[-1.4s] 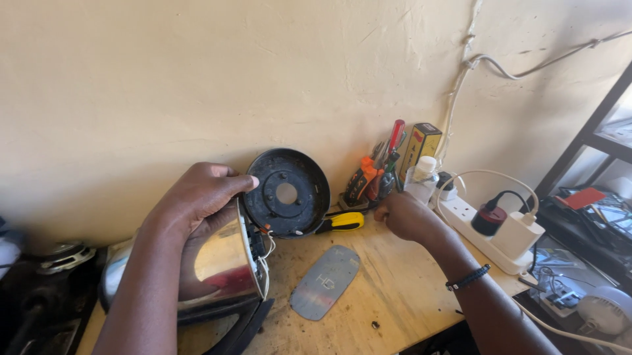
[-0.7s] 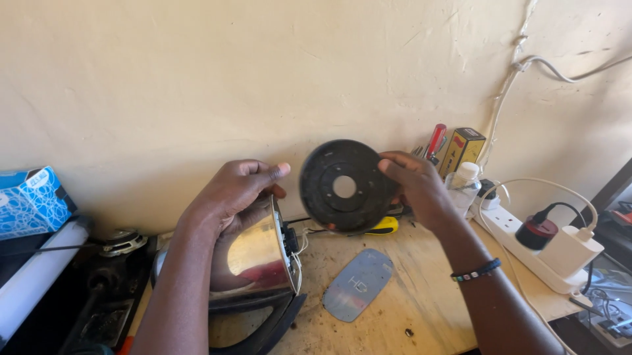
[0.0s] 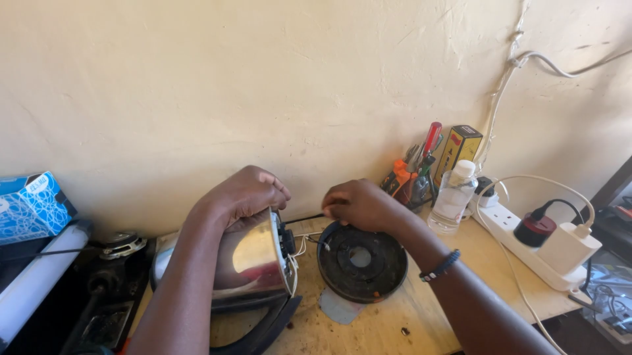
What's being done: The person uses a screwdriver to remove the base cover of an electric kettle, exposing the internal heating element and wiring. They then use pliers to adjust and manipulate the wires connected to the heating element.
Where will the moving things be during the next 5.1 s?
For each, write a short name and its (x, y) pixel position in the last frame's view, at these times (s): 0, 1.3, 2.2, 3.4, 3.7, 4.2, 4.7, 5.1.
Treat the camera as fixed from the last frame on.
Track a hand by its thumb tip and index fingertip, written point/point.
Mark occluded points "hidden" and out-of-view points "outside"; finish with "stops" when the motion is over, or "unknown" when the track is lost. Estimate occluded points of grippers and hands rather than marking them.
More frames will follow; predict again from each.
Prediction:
stainless steel electric kettle: (240, 261) (261, 259) (269, 255) stops
round black kettle base cover: (361, 259) (380, 269) stops
orange-handled needle-nose pliers: (401, 170) (401, 170) (401, 170) (401, 170) (401, 170) (400, 171) (404, 162) (390, 150)
left hand: (290, 208)/(289, 203) (250, 215)/(267, 185) (248, 210)/(260, 190) stops
right hand: (328, 212)/(322, 212) (278, 200)/(262, 191) (410, 141)/(417, 150) (409, 157)/(418, 171) (395, 184)/(407, 192) (390, 187)/(401, 200) (390, 176)/(395, 188) (379, 165)/(386, 167)

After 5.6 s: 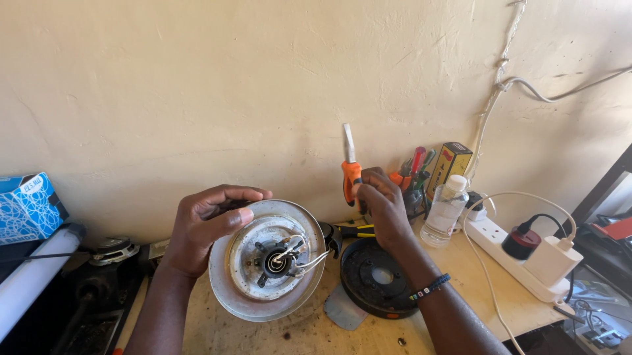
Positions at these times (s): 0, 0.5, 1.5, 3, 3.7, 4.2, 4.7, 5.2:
stainless steel electric kettle: (269, 260) (267, 260) (271, 251) (265, 246) (247, 245) (237, 242) (250, 245) (257, 251)
orange-handled needle-nose pliers: (352, 172) (339, 183) (247, 184) (307, 232) (337, 231) (336, 243) (324, 259) (324, 259)
left hand: (251, 215)/(262, 197) (252, 213)/(260, 194) (246, 203)/(248, 193) (244, 210)/(252, 188) (226, 206)/(237, 187) (211, 202)/(221, 184) (229, 208)/(243, 186) (238, 216)/(253, 191)
right hand: (356, 190)/(356, 197) (351, 175)/(350, 186) (273, 198)/(236, 202) (297, 218)/(292, 215) (312, 201)/(318, 200) (304, 205)/(324, 219) (284, 215)/(282, 201) (290, 225)/(299, 232)

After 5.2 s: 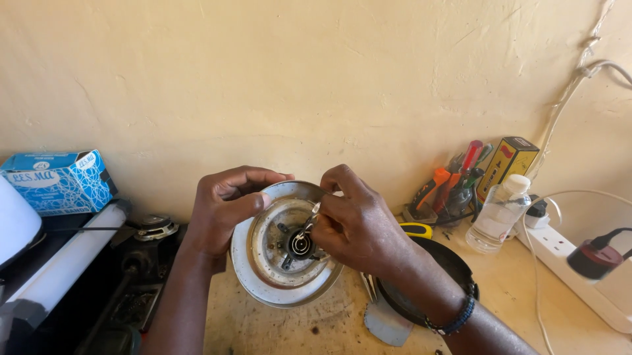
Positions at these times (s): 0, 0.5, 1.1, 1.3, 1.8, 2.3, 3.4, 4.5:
stainless steel electric kettle: (287, 244) (291, 243) (284, 234) (286, 234) (285, 234) (283, 234) (277, 224) (285, 226)
left hand: (270, 206)/(286, 180) (272, 206)/(286, 181) (260, 196)/(275, 174) (263, 198)/(278, 175) (262, 199)/(277, 174) (258, 196)/(273, 174) (249, 185)/(258, 172) (264, 194)/(275, 172)
right hand: (323, 218)/(332, 226) (331, 209)/(342, 224) (335, 200)/(330, 165) (318, 222)/(314, 181) (319, 209)/(323, 202) (327, 223)/(344, 200) (300, 241)/(331, 246) (312, 235)/(343, 250)

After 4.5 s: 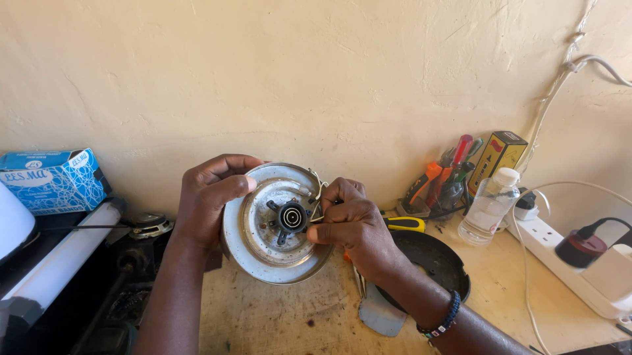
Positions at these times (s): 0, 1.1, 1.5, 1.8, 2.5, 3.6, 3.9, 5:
stainless steel electric kettle: (278, 223) (271, 218) (273, 219) (274, 220) (275, 221) (264, 225) (265, 225) (263, 219)
left hand: (257, 191)/(267, 169) (240, 179)/(251, 168) (245, 180)/(254, 171) (246, 184)/(256, 171) (250, 193)/(262, 170) (233, 184)/(245, 174) (236, 185)/(247, 173) (233, 181)/(243, 167)
right hand: (306, 231)/(336, 245) (316, 229)/(316, 228) (301, 229)/(322, 234) (314, 228)/(319, 240) (317, 222)/(318, 242) (309, 230)/(310, 214) (299, 234)/(302, 207) (367, 194)/(361, 192)

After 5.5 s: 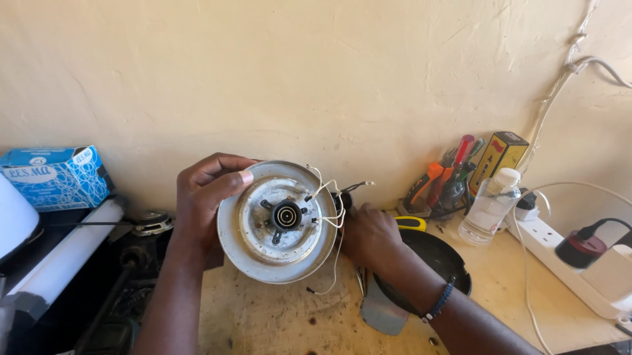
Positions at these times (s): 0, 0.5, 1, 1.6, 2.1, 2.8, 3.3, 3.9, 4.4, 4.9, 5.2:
stainless steel electric kettle: (278, 222) (277, 222) (282, 226) (280, 218) (282, 220) (283, 220) (282, 220) (283, 219) (284, 219) (286, 233) (299, 246)
orange-handled needle-nose pliers: (358, 264) (372, 241) (408, 182) (281, 202) (284, 209) (283, 210) (276, 207) (282, 213) (287, 222) (292, 208) (288, 213)
left hand: (257, 180)/(263, 166) (251, 181)/(258, 167) (254, 181)/(262, 170) (253, 178)/(260, 168) (252, 179)/(262, 169) (253, 180)/(264, 169) (253, 178)/(264, 171) (256, 177)/(267, 167) (258, 177)/(267, 167) (266, 183)/(276, 169) (282, 189)/(287, 181)
right hand: (338, 238)/(352, 221) (352, 212)/(353, 210) (429, 143)/(422, 131) (293, 170)/(290, 149) (295, 175)/(290, 152) (293, 184)/(292, 156) (285, 188)/(280, 137) (282, 191)/(280, 165) (293, 195)/(289, 179) (290, 235)/(276, 223) (282, 220)/(267, 219)

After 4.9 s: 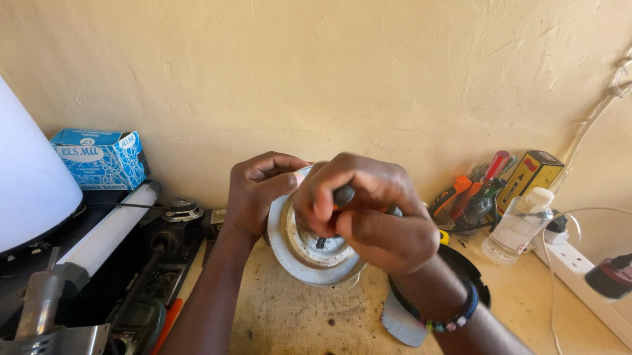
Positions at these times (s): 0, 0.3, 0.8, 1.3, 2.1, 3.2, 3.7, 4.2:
stainless steel electric kettle: (314, 232) (326, 246) (316, 208) (315, 209) (329, 222) (327, 223) (329, 225) (326, 265)
orange-handled needle-nose pliers: (341, 205) (337, 210) (344, 184) (337, 188) (365, 198) (363, 207) (368, 213) (368, 212)
left hand: (299, 182)/(309, 169) (314, 189)/(320, 182) (281, 169)/(289, 161) (282, 171)/(291, 161) (291, 190)/(290, 180) (289, 190)/(290, 182) (293, 191)/(293, 183) (338, 217)/(347, 191)
right hand: (341, 231)/(328, 218) (333, 216)/(319, 214) (355, 146)/(358, 101) (347, 149)/(363, 92) (382, 162)/(384, 118) (389, 165)/(395, 137) (401, 168)/(404, 159) (371, 239)/(356, 239)

